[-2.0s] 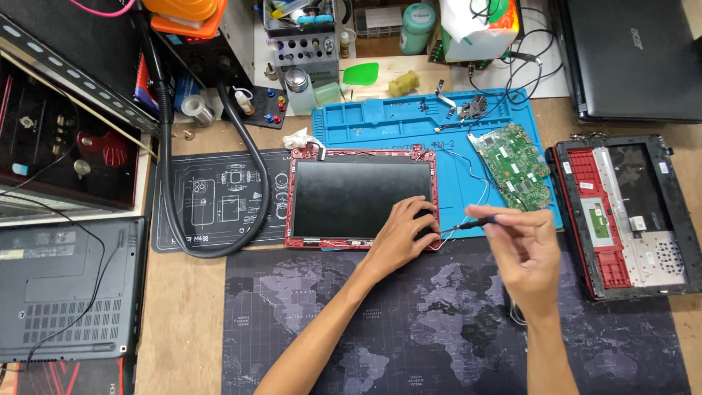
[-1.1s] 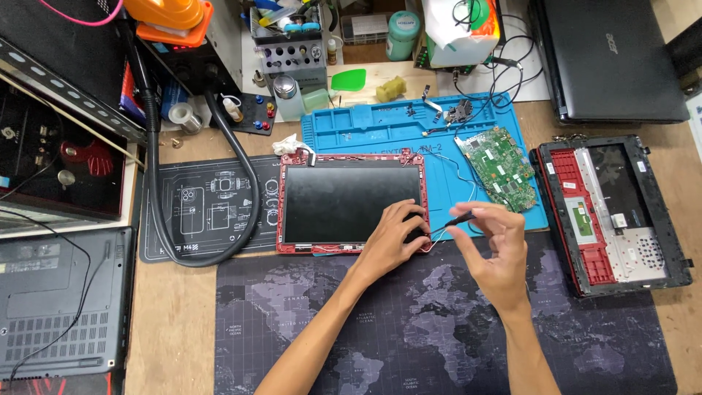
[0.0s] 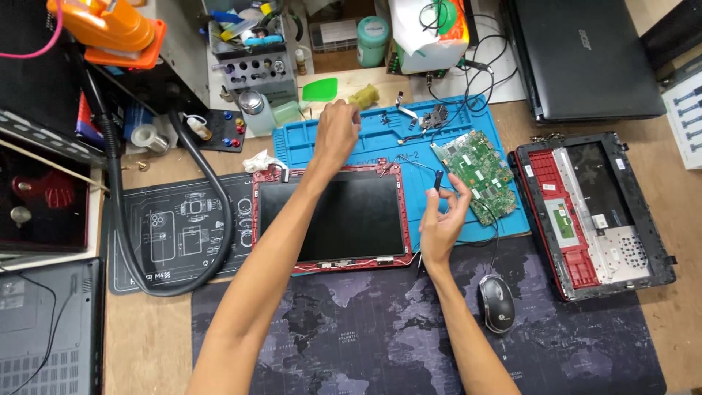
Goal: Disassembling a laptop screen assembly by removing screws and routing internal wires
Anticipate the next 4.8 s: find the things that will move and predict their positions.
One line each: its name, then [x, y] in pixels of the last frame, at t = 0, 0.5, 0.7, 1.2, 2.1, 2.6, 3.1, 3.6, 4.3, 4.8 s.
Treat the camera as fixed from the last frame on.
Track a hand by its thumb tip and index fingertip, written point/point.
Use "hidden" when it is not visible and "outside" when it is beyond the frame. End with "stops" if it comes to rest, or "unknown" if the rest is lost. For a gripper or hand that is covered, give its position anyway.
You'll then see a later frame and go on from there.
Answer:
black-handled precision screwdriver: [430, 214] [432, 210] [431, 211] [430, 212] [430, 212] [430, 212] [430, 213] [431, 214] [417, 218] [259, 191]
left hand: [358, 127]/[354, 127] [358, 126]/[355, 130] [348, 125]/[349, 129] [347, 128]/[346, 126] [353, 130]/[348, 128] [352, 127]/[364, 125] [345, 128]/[362, 127] [342, 126]/[364, 121] [249, 217]/[247, 196] [243, 223]/[237, 193]
right hand: [435, 193]/[452, 177] [437, 191]/[451, 177] [437, 191]/[450, 177] [437, 191]/[447, 177] [436, 192]/[446, 177] [436, 192]/[447, 177] [436, 192]/[448, 177] [437, 192]/[449, 177] [417, 192]/[413, 175] [265, 183]/[277, 145]

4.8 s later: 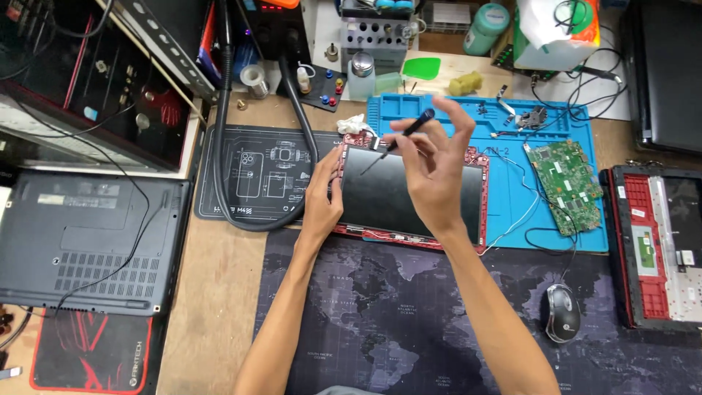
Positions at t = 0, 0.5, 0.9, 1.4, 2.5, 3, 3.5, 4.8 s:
black-handled precision screwdriver: [397, 143] [355, 123] [352, 122] [353, 120] [341, 121] [343, 127] [342, 123] [361, 122]
right hand: [401, 137]/[435, 100] [357, 124]/[369, 98] [357, 122]/[368, 96] [355, 119]/[365, 93] [343, 107]/[346, 99] [333, 116]/[350, 108] [340, 113]/[348, 101] [367, 109]/[384, 84]

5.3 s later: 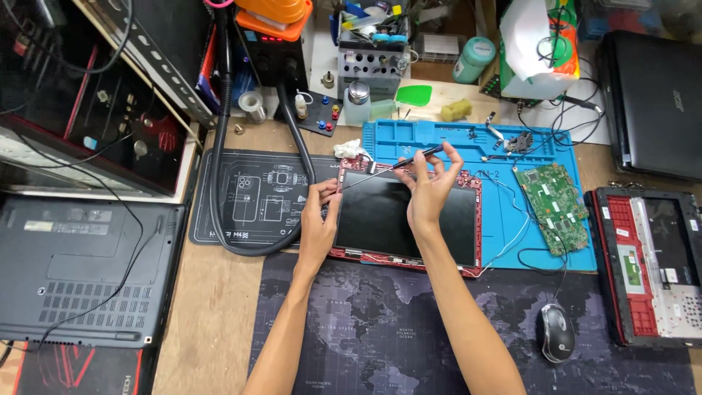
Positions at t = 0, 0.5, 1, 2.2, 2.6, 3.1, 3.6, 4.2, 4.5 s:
black-handled precision screwdriver: [395, 167] [431, 207] [453, 226] [453, 229] [456, 226] [473, 219] [488, 206] [488, 203] [385, 213]
left hand: [338, 195]/[335, 190] [345, 197]/[345, 200] [430, 143]/[429, 142] [431, 138]/[443, 130] [361, 199]/[365, 182] [349, 196]/[359, 178] [336, 193]/[353, 174] [327, 206]/[344, 182] [323, 242]/[336, 227]
right hand: [421, 154]/[445, 147] [447, 178]/[464, 166] [459, 202]/[472, 182] [461, 203]/[476, 182] [466, 203]/[485, 182] [500, 199]/[511, 188] [520, 195]/[538, 189] [518, 194]/[543, 190] [392, 212]/[420, 195]

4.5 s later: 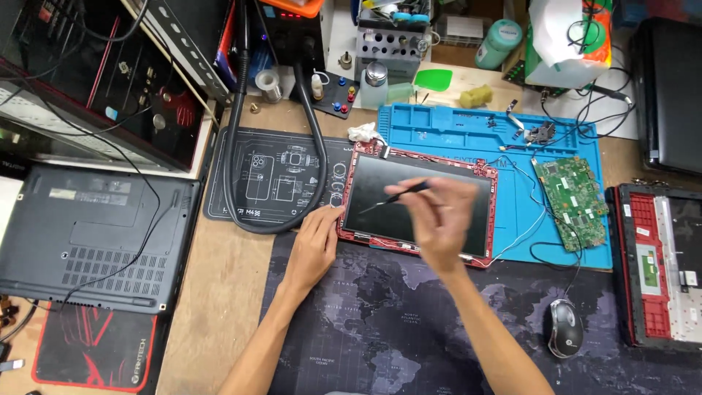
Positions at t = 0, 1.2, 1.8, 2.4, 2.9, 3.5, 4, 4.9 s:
black-handled precision screwdriver: [396, 196] [344, 211] [346, 205] [344, 209] [345, 200] [350, 207] [345, 207] [496, 192]
left hand: [333, 224]/[347, 209] [341, 225]/[342, 222] [342, 226]/[341, 225] [340, 227]/[341, 226] [341, 225]/[341, 226] [341, 226]/[341, 226] [343, 229]/[342, 227] [355, 204]/[354, 212]
right hand: [403, 196]/[433, 180] [338, 209]/[348, 203] [343, 214]/[354, 200] [339, 217]/[350, 207] [342, 212]/[345, 202] [346, 214]/[351, 202] [342, 216]/[342, 200] [521, 180]/[552, 170]

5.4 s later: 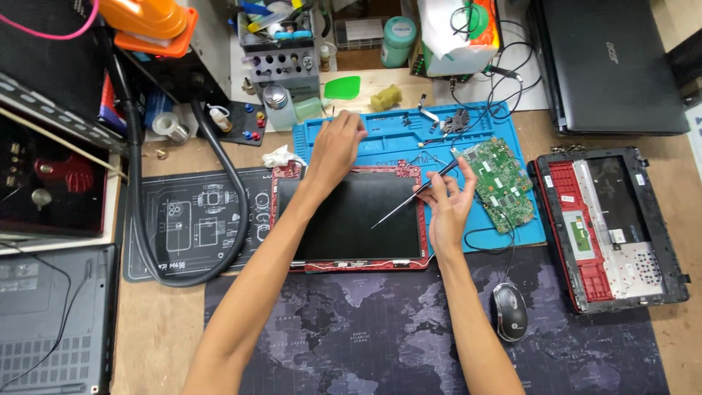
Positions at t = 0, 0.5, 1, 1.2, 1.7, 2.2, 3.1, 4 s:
black-handled precision screwdriver: [417, 193] [416, 194] [416, 194] [417, 194] [417, 193] [417, 194] [416, 194] [434, 188]
left hand: [369, 133]/[361, 131] [384, 127]/[382, 126] [374, 126]/[383, 124] [372, 126]/[387, 124] [370, 127]/[382, 129] [368, 128]/[383, 128] [372, 124]/[382, 127] [374, 166]/[387, 151]
right hand: [436, 177]/[461, 159] [434, 176]/[458, 159] [434, 176]/[459, 157] [435, 176]/[458, 158] [434, 177]/[458, 158] [433, 177]/[458, 158] [434, 176]/[457, 158] [459, 176]/[487, 164]

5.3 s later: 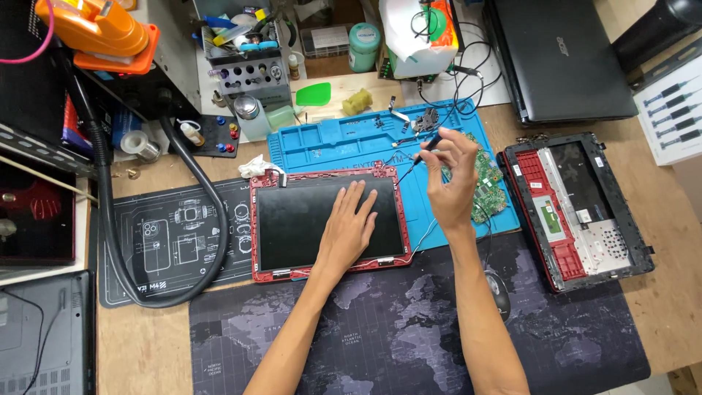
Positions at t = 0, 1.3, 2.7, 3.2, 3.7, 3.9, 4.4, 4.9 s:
black-handled precision screwdriver: [418, 159] [412, 163] [411, 163] [416, 155] [411, 159] [406, 163] [405, 172] [405, 191]
left hand: [375, 214]/[375, 192] [374, 214]/[375, 192] [374, 214]/[374, 192] [372, 213]/[373, 191] [358, 204]/[357, 197] [356, 201]/[353, 197] [353, 202]/[353, 201] [349, 173]/[345, 172]
right hand: [426, 149]/[442, 131] [413, 148]/[432, 143] [416, 151]/[430, 142] [420, 147]/[438, 127] [436, 140]/[461, 126] [429, 146]/[453, 135] [425, 157]/[444, 148] [414, 161]/[423, 142]

